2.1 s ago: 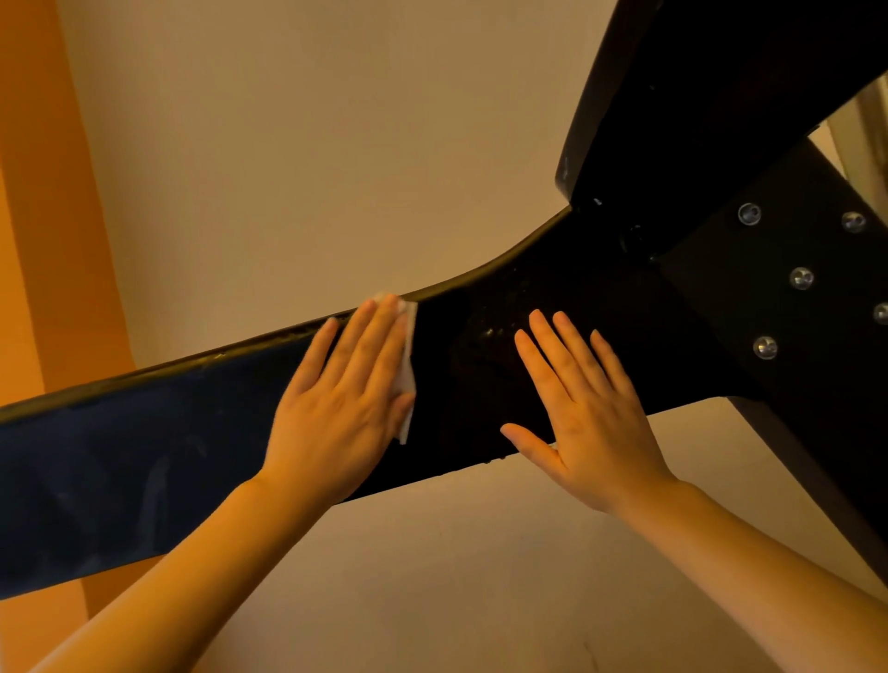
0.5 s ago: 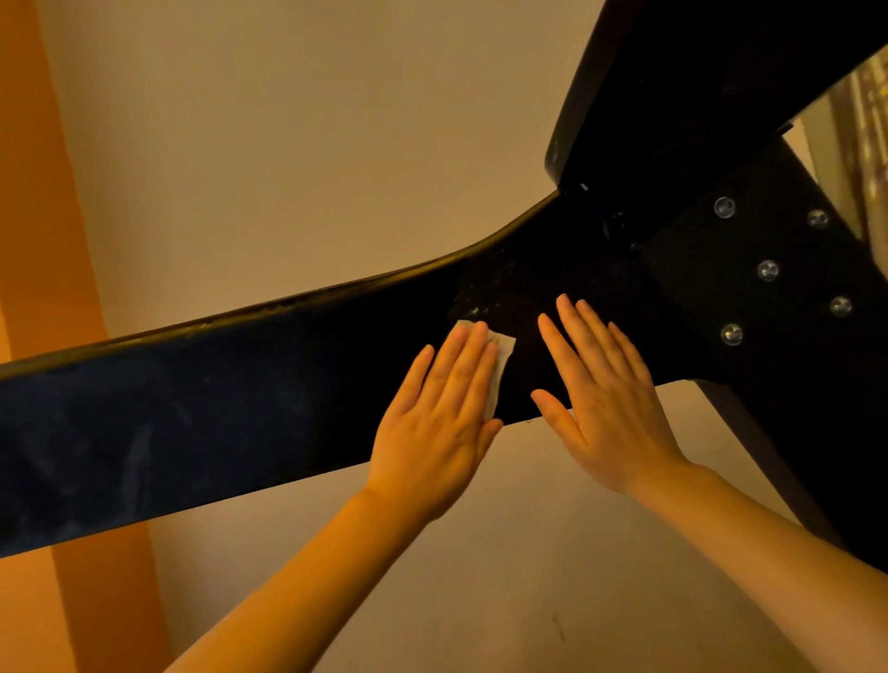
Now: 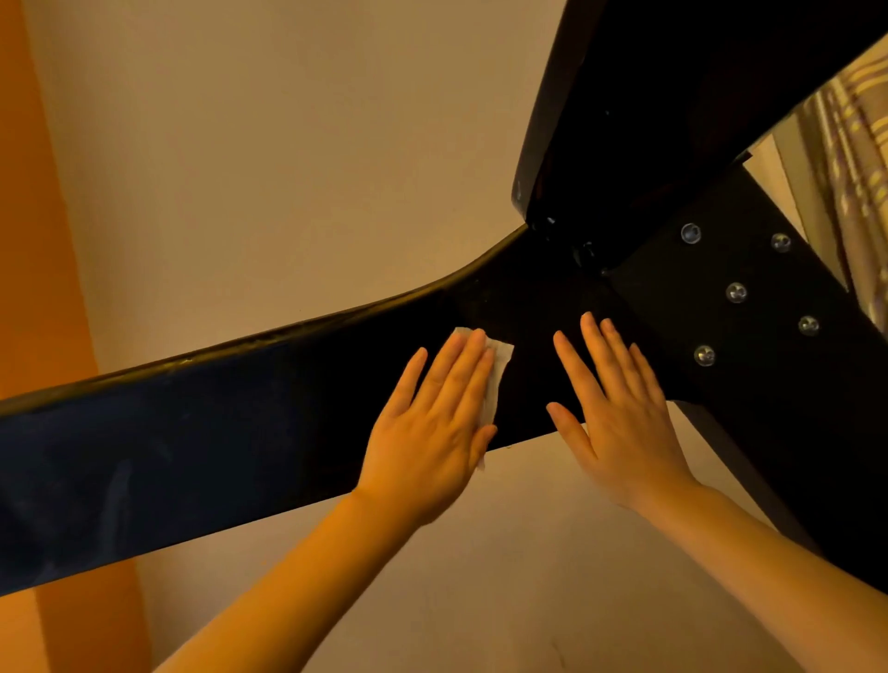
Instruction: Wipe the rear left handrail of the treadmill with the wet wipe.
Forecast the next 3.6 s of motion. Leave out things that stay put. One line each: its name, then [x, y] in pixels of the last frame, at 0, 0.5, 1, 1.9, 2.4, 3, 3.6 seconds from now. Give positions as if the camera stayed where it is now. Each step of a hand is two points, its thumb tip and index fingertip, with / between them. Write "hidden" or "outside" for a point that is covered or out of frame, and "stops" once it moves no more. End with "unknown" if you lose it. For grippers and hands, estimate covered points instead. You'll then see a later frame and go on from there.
white wet wipe: [487, 380] [459, 355] [502, 358] [529, 376] [534, 332] [538, 304] [656, 351]
left hand: [495, 418]/[482, 345] [470, 381]/[450, 309] [505, 383]/[501, 310] [534, 410]/[526, 341] [542, 356]/[530, 284] [552, 321]/[530, 248] [669, 375]/[657, 299]
right hand: [549, 393]/[560, 332] [549, 393]/[560, 332] [557, 395]/[565, 331] [592, 395]/[620, 330] [605, 393]/[632, 332] [622, 397]/[651, 338] [674, 398]/[700, 342]

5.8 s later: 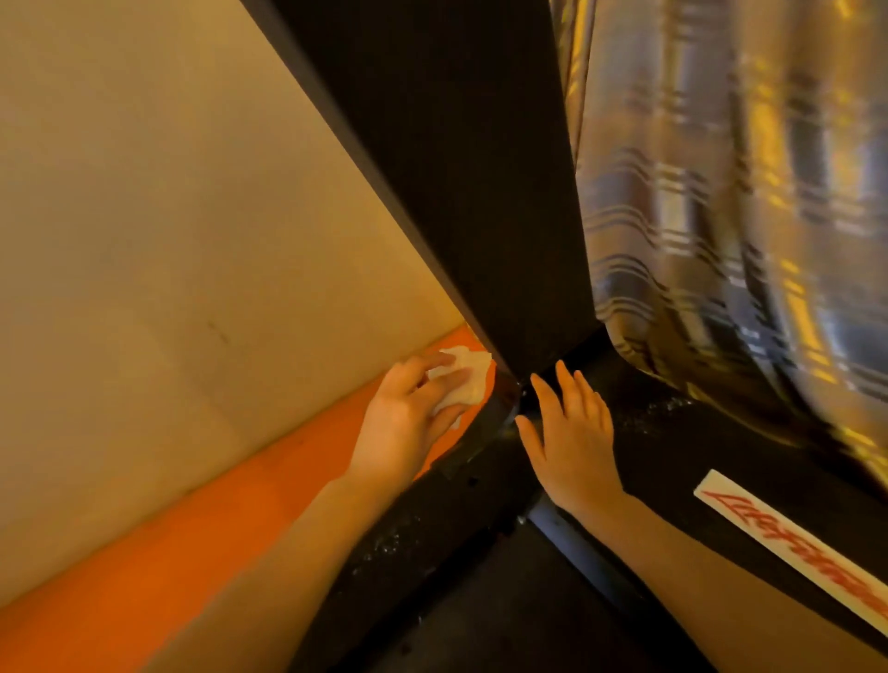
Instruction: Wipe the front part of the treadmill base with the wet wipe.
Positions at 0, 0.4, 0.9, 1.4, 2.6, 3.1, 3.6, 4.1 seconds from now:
white wet wipe: [463, 379] [475, 404] [538, 423] [615, 418] [635, 411] [635, 414] [645, 421] [660, 415]
left hand: [463, 401]/[463, 372] [470, 431]/[479, 400] [531, 430]/[549, 400] [619, 428]/[618, 409] [632, 419]/[637, 409] [626, 405]/[643, 392] [647, 426]/[665, 407] [660, 426]/[677, 399]
right hand: [519, 413]/[535, 383] [515, 451]/[535, 415] [606, 453]/[635, 412] [691, 437]/[713, 408] [667, 453]/[699, 435] [665, 462]/[691, 454] stops

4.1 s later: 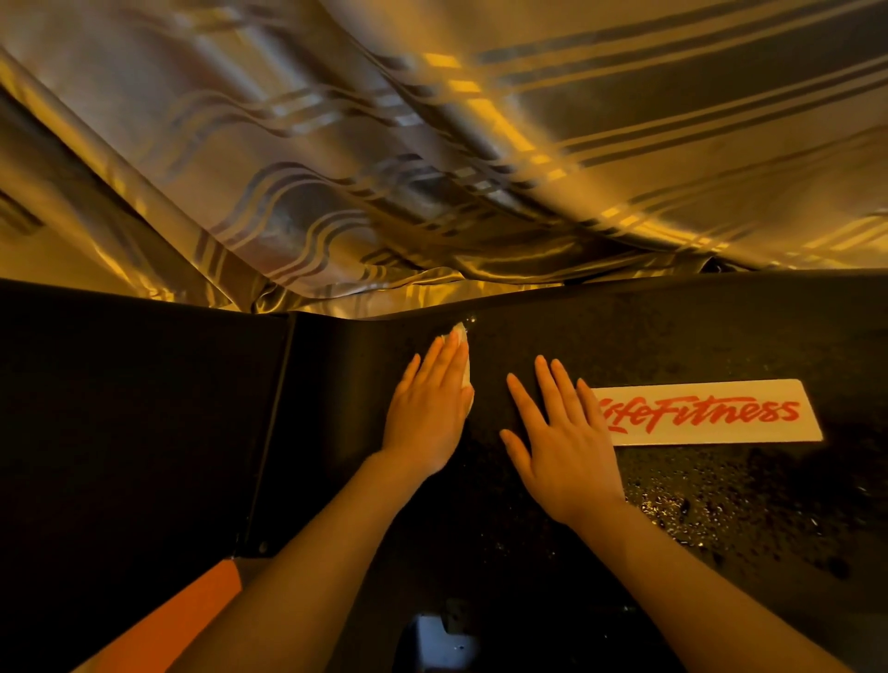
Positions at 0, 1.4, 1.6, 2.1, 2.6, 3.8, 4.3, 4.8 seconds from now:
white wet wipe: [457, 368] [486, 428] [473, 347] [473, 412] [455, 367] [414, 341] [394, 364] [381, 385]
left hand: [467, 381]/[458, 331] [481, 473]/[485, 418] [478, 370]/[478, 320] [478, 456]/[471, 402] [468, 392]/[453, 339] [430, 352]/[406, 312] [409, 372]/[380, 331] [399, 395]/[367, 351]
right hand: [504, 426]/[517, 377] [505, 422]/[532, 376] stops

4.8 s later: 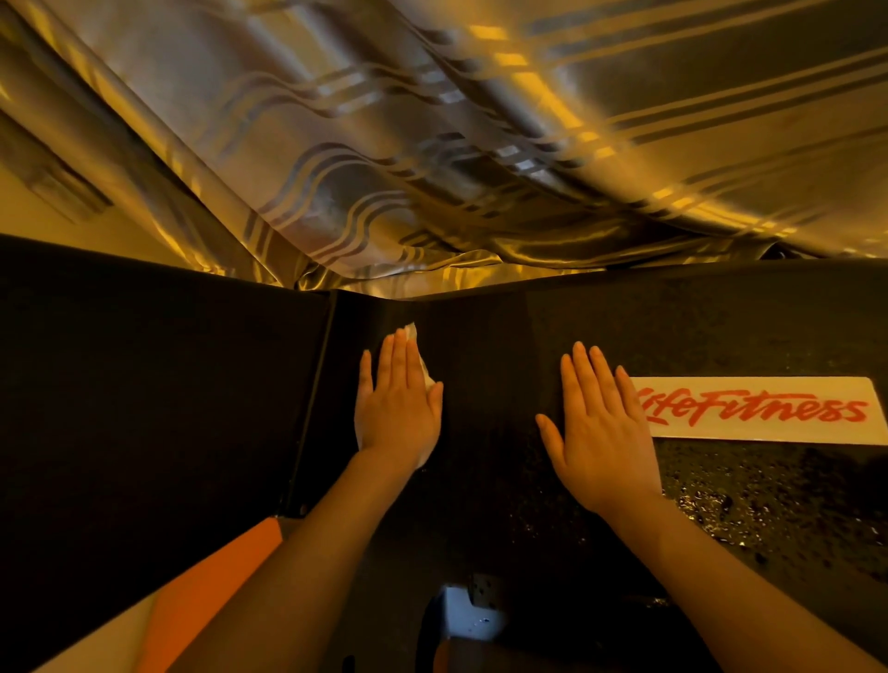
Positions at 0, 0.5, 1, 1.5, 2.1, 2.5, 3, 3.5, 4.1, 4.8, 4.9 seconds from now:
white wet wipe: [416, 365] [408, 405] [480, 437] [459, 459] [436, 484] [472, 497] [500, 516] [392, 570] [362, 585] [313, 526] [310, 525]
left hand: [433, 375]/[404, 331] [427, 419]/[396, 371] [500, 462]/[465, 407] [483, 480]/[446, 426] [457, 507]/[423, 457] [487, 530]/[459, 472] [520, 557]/[484, 494] [416, 591]/[367, 546] [393, 599]/[335, 561] [365, 535]/[294, 528] [366, 523]/[291, 520]
right hand: [540, 410]/[571, 360] [540, 412]/[572, 360] [565, 456]/[589, 407] [568, 463]/[592, 408] [570, 462]/[593, 407] [569, 467]/[589, 411] [546, 507]/[559, 447] [544, 509]/[546, 451] [486, 553]/[493, 486] stops

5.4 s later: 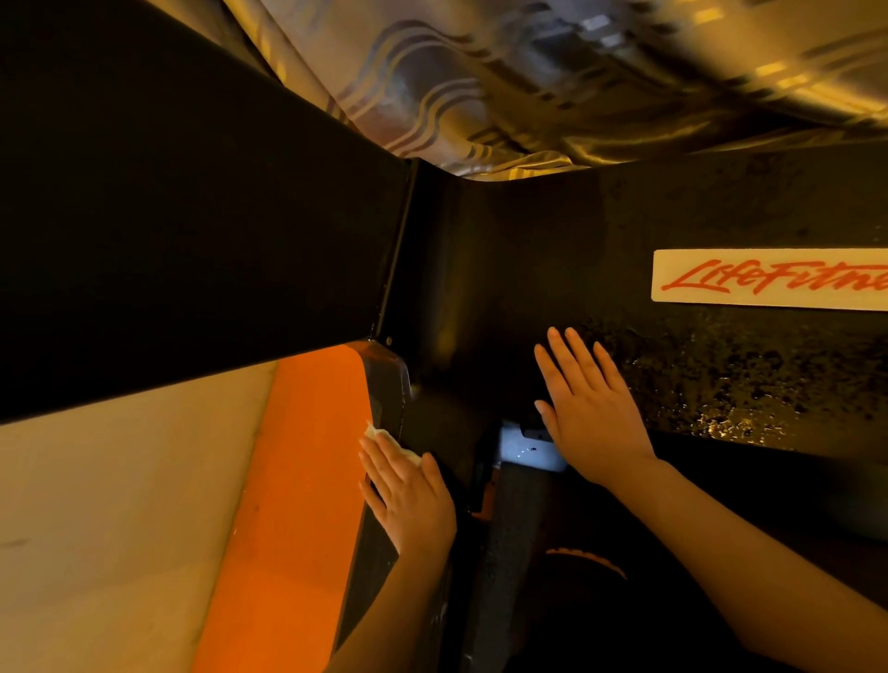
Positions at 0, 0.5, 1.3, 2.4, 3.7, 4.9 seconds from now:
white wet wipe: [393, 450] [389, 455] [454, 432] [399, 420] [544, 412] [561, 345]
left hand: [419, 454]/[373, 436] [411, 459]/[366, 442] [480, 456]/[437, 416] [405, 423]/[372, 400] [540, 460]/[553, 390] [573, 367]/[564, 321]
right hand: [539, 396]/[548, 348] [539, 396]/[549, 347] [540, 397]/[550, 349] [542, 399]/[551, 350] [609, 388]/[628, 338] [612, 390]/[628, 340]

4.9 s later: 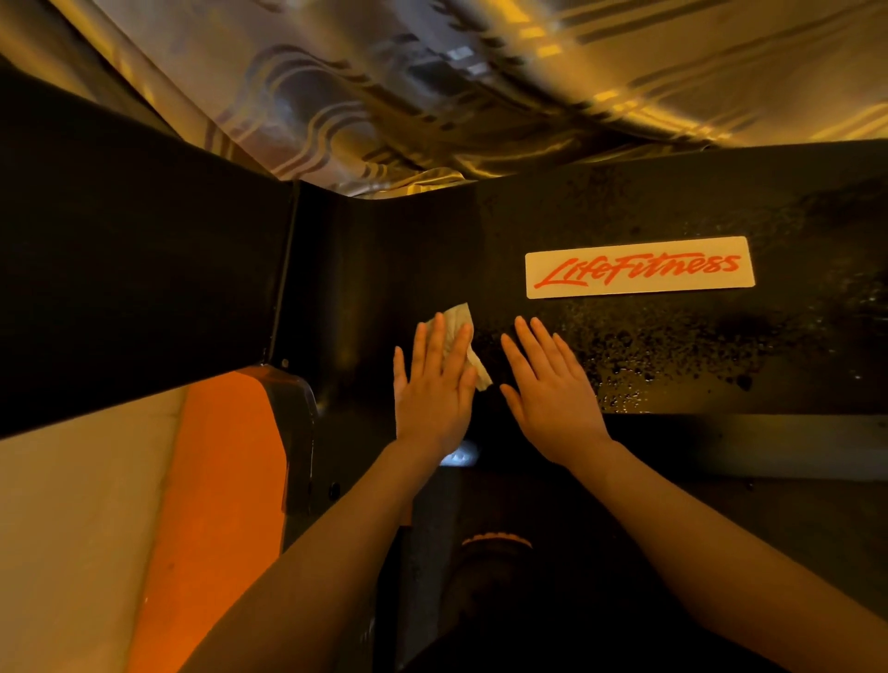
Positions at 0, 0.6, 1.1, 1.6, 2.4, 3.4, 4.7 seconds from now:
white wet wipe: [455, 347] [456, 318] [455, 284] [469, 296] [478, 276] [490, 212] [501, 244]
left hand: [467, 366]/[457, 325] [471, 332]/[460, 289] [484, 300]/[462, 257] [493, 319]/[482, 276] [492, 289]/[481, 240] [504, 220]/[493, 175] [513, 254]/[505, 204]
right hand: [505, 382]/[514, 336] [504, 374]/[513, 336] [527, 298]/[537, 263] [535, 297]/[539, 261] stops

